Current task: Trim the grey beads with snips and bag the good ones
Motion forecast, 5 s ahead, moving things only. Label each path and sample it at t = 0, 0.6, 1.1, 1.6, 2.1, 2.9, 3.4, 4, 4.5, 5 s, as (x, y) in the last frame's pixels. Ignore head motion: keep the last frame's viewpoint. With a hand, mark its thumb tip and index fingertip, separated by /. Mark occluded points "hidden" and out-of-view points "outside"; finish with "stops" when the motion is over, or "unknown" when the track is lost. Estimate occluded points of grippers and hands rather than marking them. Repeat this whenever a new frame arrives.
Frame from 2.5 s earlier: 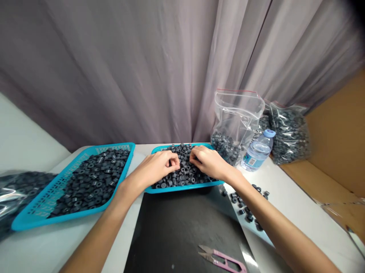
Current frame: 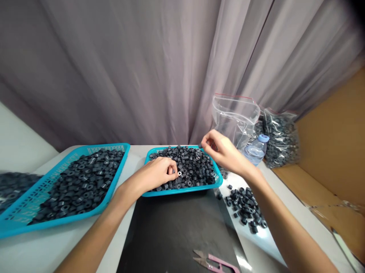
pink thread snips: (216, 264) (216, 264) (216, 264) (216, 264) (216, 264) (216, 264) (216, 264) (223, 270) (214, 244) (223, 214)
grey bead: (201, 146) (232, 108) hidden hidden hidden hidden hidden hidden hidden hidden
grey bead: (179, 174) (175, 168) (171, 162) (173, 171) (174, 165) (175, 156) (217, 111) hidden hidden hidden
grey bead: hidden hidden hidden hidden (178, 181) (233, 101) hidden hidden hidden hidden
left hand: (180, 174)/(175, 178) (172, 160)/(168, 166) (169, 162)/(168, 160) (175, 171)/(171, 177) (170, 185)/(170, 189) (176, 157)/(171, 158) (216, 109)/(211, 111) (212, 118)/(213, 121) (178, 176)/(171, 178) (180, 176)/(177, 178)
right hand: (205, 145)/(205, 148) (233, 105)/(235, 109) (201, 142)/(201, 143) (187, 178)/(190, 182) (181, 184)/(180, 182) (238, 102)/(237, 102) (234, 137)/(228, 139) outside/(212, 241) (214, 242)/(213, 241) unknown

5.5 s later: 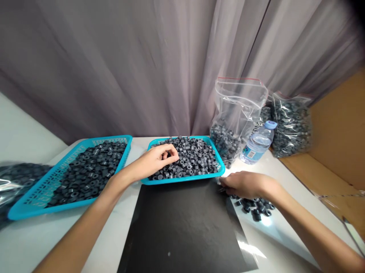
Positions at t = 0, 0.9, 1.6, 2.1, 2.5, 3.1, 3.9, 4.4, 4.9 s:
pink thread snips: (229, 184) (218, 170) (198, 171) (198, 172) (212, 157) (210, 166) (208, 165) (242, 124) (259, 85)
grey bead: hidden (175, 162) (174, 162) (172, 161) (169, 160) (159, 162) (164, 159) (189, 123) hidden
grey bead: hidden hidden hidden hidden (199, 153) hidden hidden (222, 120) (241, 91)
left hand: (181, 157)/(177, 160) (176, 159)/(177, 162) (174, 164)/(176, 162) (171, 158)/(178, 160) (170, 157)/(177, 160) (168, 168)/(161, 170) (166, 158)/(165, 159) (191, 121)/(188, 125) unknown
right hand: (231, 190)/(227, 190) (205, 176)/(206, 177) (188, 173)/(185, 175) (190, 174)/(187, 174) (203, 158)/(203, 156) (202, 167)/(197, 169) (202, 166)/(200, 167) (227, 120)/(225, 121) (242, 94)/(246, 89)

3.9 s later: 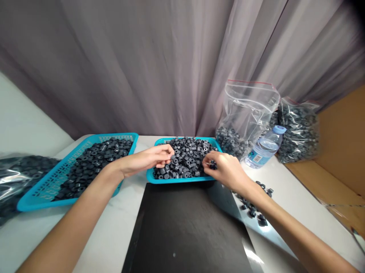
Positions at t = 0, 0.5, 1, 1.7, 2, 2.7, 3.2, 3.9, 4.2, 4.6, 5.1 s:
pink thread snips: (215, 165) (254, 126) (270, 89) (223, 146) (213, 153) (206, 155) (202, 154) (204, 151) (217, 143) (233, 133) (229, 136)
grey bead: (172, 157) (200, 123) hidden hidden hidden hidden hidden hidden hidden hidden hidden
grey bead: hidden (232, 121) (252, 94) hidden hidden hidden hidden hidden hidden hidden hidden
grey bead: hidden hidden hidden hidden hidden hidden hidden hidden (199, 146) (212, 139) (209, 142)
left hand: (175, 156)/(173, 157) (202, 121)/(198, 124) unknown
right hand: (208, 166)/(206, 167) (238, 122)/(235, 122) (252, 96)/(257, 92) (211, 146)/(211, 147) (201, 158)/(203, 157) (198, 157)/(195, 156) (192, 155)/(195, 158) (193, 153)/(196, 156) (200, 143)/(203, 150) (214, 136)/(214, 142) (211, 141)/(212, 146)

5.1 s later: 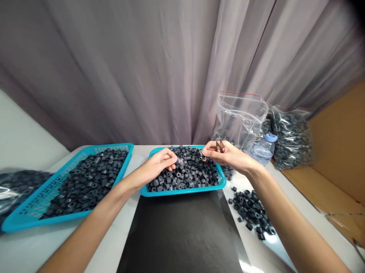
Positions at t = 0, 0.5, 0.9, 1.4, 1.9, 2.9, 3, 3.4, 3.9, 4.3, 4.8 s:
pink thread snips: (221, 148) (212, 155) (214, 154) (220, 153) (212, 160) (215, 231) (240, 198) (259, 103) (270, 104) (214, 157) (209, 164)
open clear zip bag of beads: (238, 129) (238, 129) (238, 129) (238, 129) (238, 129) (238, 129) (238, 129) (238, 129) (240, 132) (247, 127) (247, 127)
grey bead: (179, 161) (185, 160) (186, 160) (186, 169) hidden hidden hidden hidden hidden hidden hidden
grey bead: (202, 154) (192, 159) (193, 158) (182, 172) (185, 174) hidden hidden hidden hidden hidden hidden
left hand: (178, 157)/(177, 162) (186, 158)/(188, 153) (185, 155)/(191, 157) (184, 158)/(194, 162) (189, 159)/(197, 163) (250, 90)/(249, 93) (249, 88)/(248, 93) (214, 134)/(211, 139) (201, 163)/(199, 164) (193, 151)/(195, 152) (190, 152)/(193, 152)
right hand: (203, 154)/(206, 157) (193, 160)/(195, 165) (196, 157)/(198, 162) (200, 154)/(202, 158) (194, 162)/(194, 164) (207, 225)/(207, 224) (229, 185)/(227, 187) (245, 101)/(248, 99) (246, 110)/(251, 110) (209, 154)/(205, 156) (208, 164)/(201, 163)

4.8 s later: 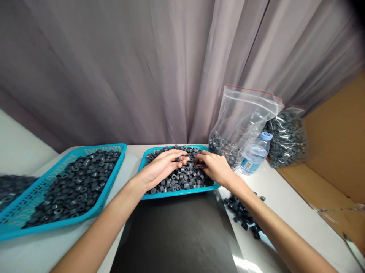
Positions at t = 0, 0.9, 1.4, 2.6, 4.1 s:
pink thread snips: (205, 165) (205, 163) (213, 163) (205, 173) (206, 163)
grey bead: (182, 158) (184, 167) (178, 166) (176, 164) (185, 175)
left hand: (184, 153)/(188, 154) (184, 154)/(194, 163) (185, 156)/(184, 165) (181, 157)/(178, 163) (190, 160)/(193, 168)
right hand: (203, 164)/(197, 163) (189, 164)/(188, 167) (198, 174)/(201, 169) (193, 180)/(193, 179) (190, 167)/(188, 170)

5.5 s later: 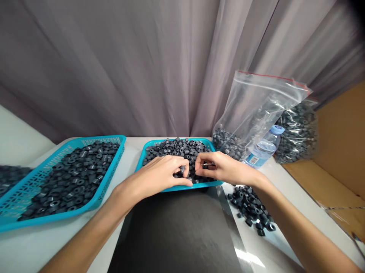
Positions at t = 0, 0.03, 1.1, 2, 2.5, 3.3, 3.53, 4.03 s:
pink thread snips: (212, 165) (212, 165) (222, 152) (233, 150) (226, 152) (228, 157) (227, 159) (291, 141)
grey bead: (184, 168) (184, 169) (191, 161) (198, 164) hidden hidden hidden hidden
grey bead: hidden hidden (196, 155) (205, 149) (196, 154) (195, 155) (195, 156) hidden
left hand: (195, 184)/(185, 179) (196, 185)/(186, 179) (194, 153)/(188, 164) (197, 160)/(196, 165) (200, 157)/(202, 162) (200, 149)/(203, 159) (199, 148)/(202, 156) (279, 40)/(272, 54)
right hand: (198, 172)/(200, 173) (198, 171)/(201, 172) (200, 155)/(201, 157) (209, 151)/(208, 150) (202, 154)/(199, 155) (202, 161)/(198, 148) (201, 159)/(203, 152) (260, 138)/(257, 138)

